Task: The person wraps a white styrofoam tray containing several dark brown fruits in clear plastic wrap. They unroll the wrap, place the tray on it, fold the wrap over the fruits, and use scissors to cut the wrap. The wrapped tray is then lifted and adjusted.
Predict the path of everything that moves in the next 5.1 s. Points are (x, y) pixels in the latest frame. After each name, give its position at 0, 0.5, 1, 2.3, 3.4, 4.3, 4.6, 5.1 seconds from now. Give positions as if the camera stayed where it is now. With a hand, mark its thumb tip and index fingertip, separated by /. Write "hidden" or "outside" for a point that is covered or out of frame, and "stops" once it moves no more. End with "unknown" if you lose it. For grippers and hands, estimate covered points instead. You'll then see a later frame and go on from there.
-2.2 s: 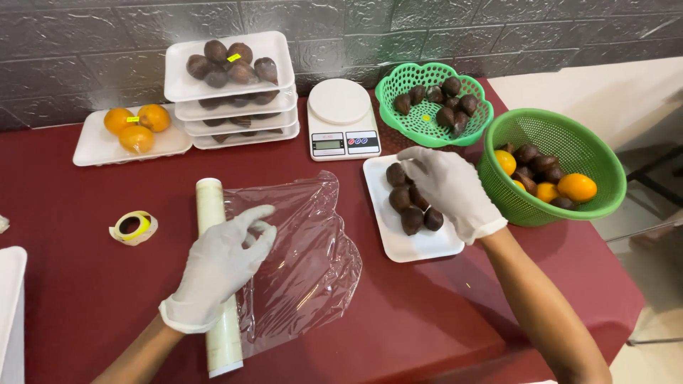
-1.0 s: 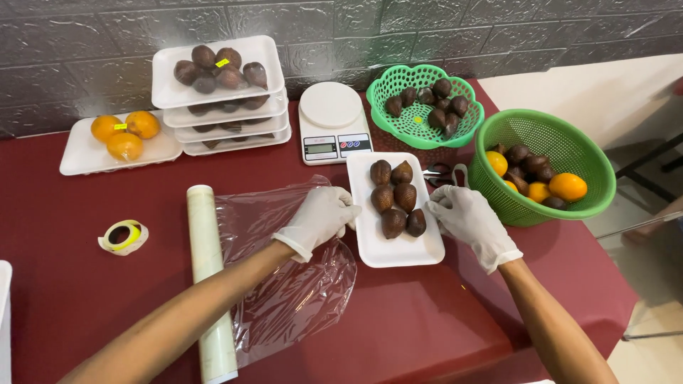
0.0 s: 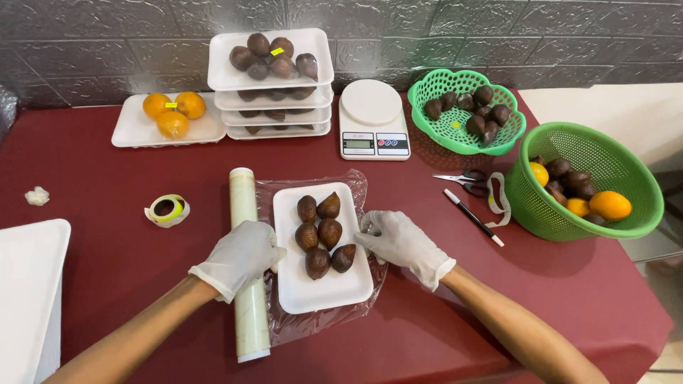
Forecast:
roll of clear plastic wrap: (248, 262) (248, 262) (247, 262) (190, 262) (156, 263) (323, 224) (354, 223) (370, 230)
left hand: (274, 258)/(273, 270) (282, 255)/(271, 262) (264, 222)/(221, 197) (217, 220)/(205, 224) (180, 215)/(174, 214) (352, 184)/(302, 172) (370, 190)/(329, 179) (287, 200)/(291, 181)
right hand: (358, 242)/(363, 240) (359, 233)/(367, 235) (308, 274)/(287, 221) (307, 279)/(285, 234) (305, 273)/(281, 233) (335, 192)/(330, 174) (349, 180)/(338, 200) (343, 205)/(349, 213)

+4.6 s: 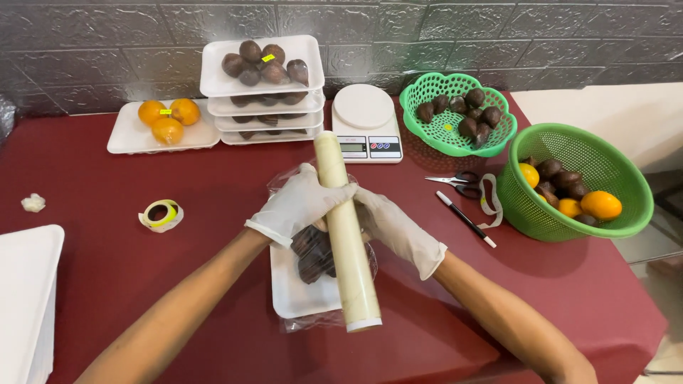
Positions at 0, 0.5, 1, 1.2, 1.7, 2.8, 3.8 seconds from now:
roll of clear plastic wrap: (345, 227) (362, 234) (377, 228) (387, 230) (393, 235) stops
left hand: (359, 194)/(320, 184) (280, 205)/(285, 186) (272, 222)/(268, 189) (273, 222)/(268, 189) (274, 221)/(276, 190) (303, 200)/(311, 175) (329, 177)/(341, 182)
right hand: (339, 184)/(329, 204) (334, 209)/(341, 217) (352, 210)/(362, 208) (364, 213)/(381, 197) (371, 219)/(367, 194) (382, 217)/(367, 195) (381, 221)/(372, 195)

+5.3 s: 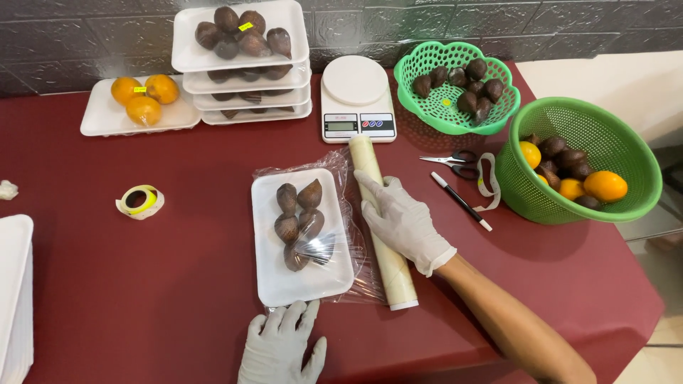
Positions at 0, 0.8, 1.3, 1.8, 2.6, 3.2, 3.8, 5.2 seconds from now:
left hand: (322, 339)/(315, 294) (313, 338)/(299, 298) (351, 295)/(360, 260) (360, 265)/(357, 256) (331, 201)/(340, 197) (282, 147)/(278, 151) (271, 158)/(274, 154) (291, 163)/(283, 168)

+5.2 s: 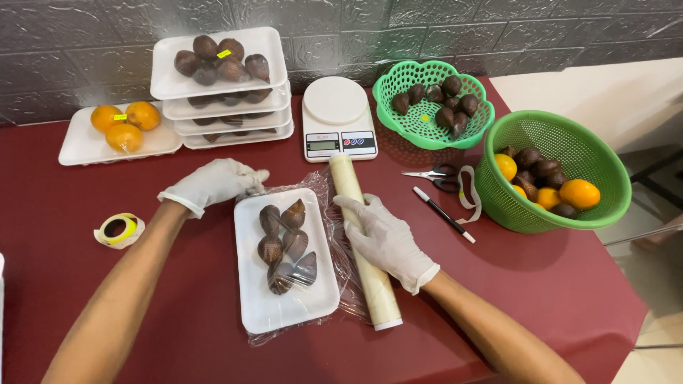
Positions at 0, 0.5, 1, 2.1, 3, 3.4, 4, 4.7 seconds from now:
left hand: (272, 186)/(265, 191) (255, 189)/(253, 182) (233, 308)/(205, 293) (265, 331)/(208, 304) (284, 349)/(202, 332) (292, 348)/(220, 301) (252, 248)/(242, 205) (322, 187)/(337, 171)
right hand: (348, 227)/(336, 203) (348, 227)/(334, 204) (352, 225)/(335, 202) (352, 227)/(336, 203) (351, 225)/(334, 201) (346, 231)/(342, 193) (401, 216)/(404, 191) (447, 216)/(441, 200)

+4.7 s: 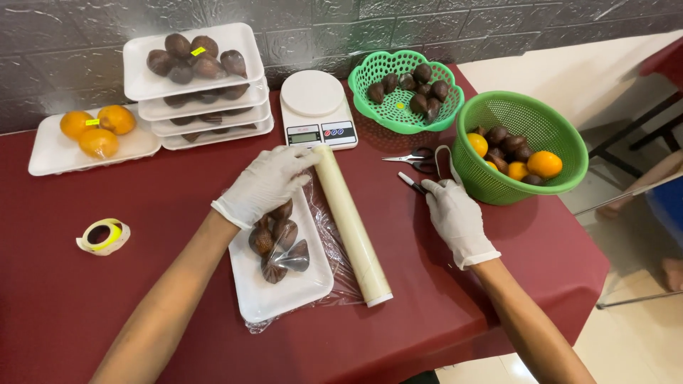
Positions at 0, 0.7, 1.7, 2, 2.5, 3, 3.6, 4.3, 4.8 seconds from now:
black-handled scissors: (411, 159) (410, 156) (373, 320) (362, 329) (355, 310) (350, 299) (348, 293) (335, 285) (341, 286)
left hand: (308, 178)/(321, 161) (337, 187)/(342, 176) stops
right hand: (429, 197)/(422, 182) (434, 160)/(417, 157) (402, 328)/(378, 325) (372, 333)/(357, 345) (366, 320)/(353, 321) (359, 305)/(353, 323) (358, 295)/(349, 312) (350, 286)/(348, 309) (358, 284)/(350, 295)

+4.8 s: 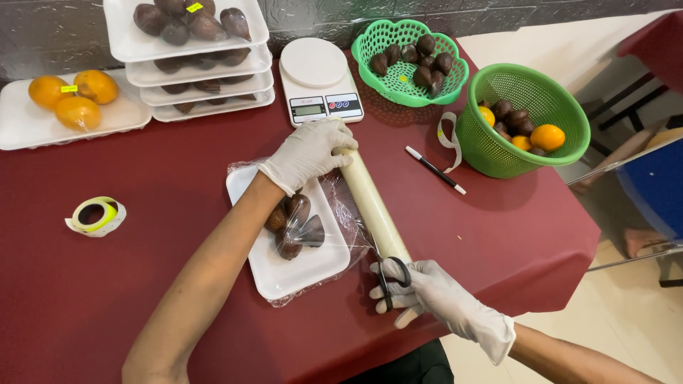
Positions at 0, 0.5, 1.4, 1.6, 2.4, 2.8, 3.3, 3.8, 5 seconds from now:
black-handled scissors: (381, 261) (377, 248) (362, 209) (358, 204) (351, 192) (345, 183) (347, 184) (342, 171) (332, 153)
left hand: (350, 161)/(356, 149) (350, 161)/(356, 151) (331, 143)/(355, 140) (324, 141)/(356, 132) (330, 137)/(353, 134) (334, 136)/(355, 131) (335, 135)/(357, 129) (331, 131)/(355, 123) (327, 121)/(347, 102)
right hand: (386, 259)/(372, 271) (382, 247)/(367, 261) (356, 206)/(368, 234) (353, 206)/(367, 231) (346, 190)/(360, 214) (336, 176)/(350, 198) (343, 181)/(360, 202) (336, 165)/(352, 187) (323, 145)/(338, 166)

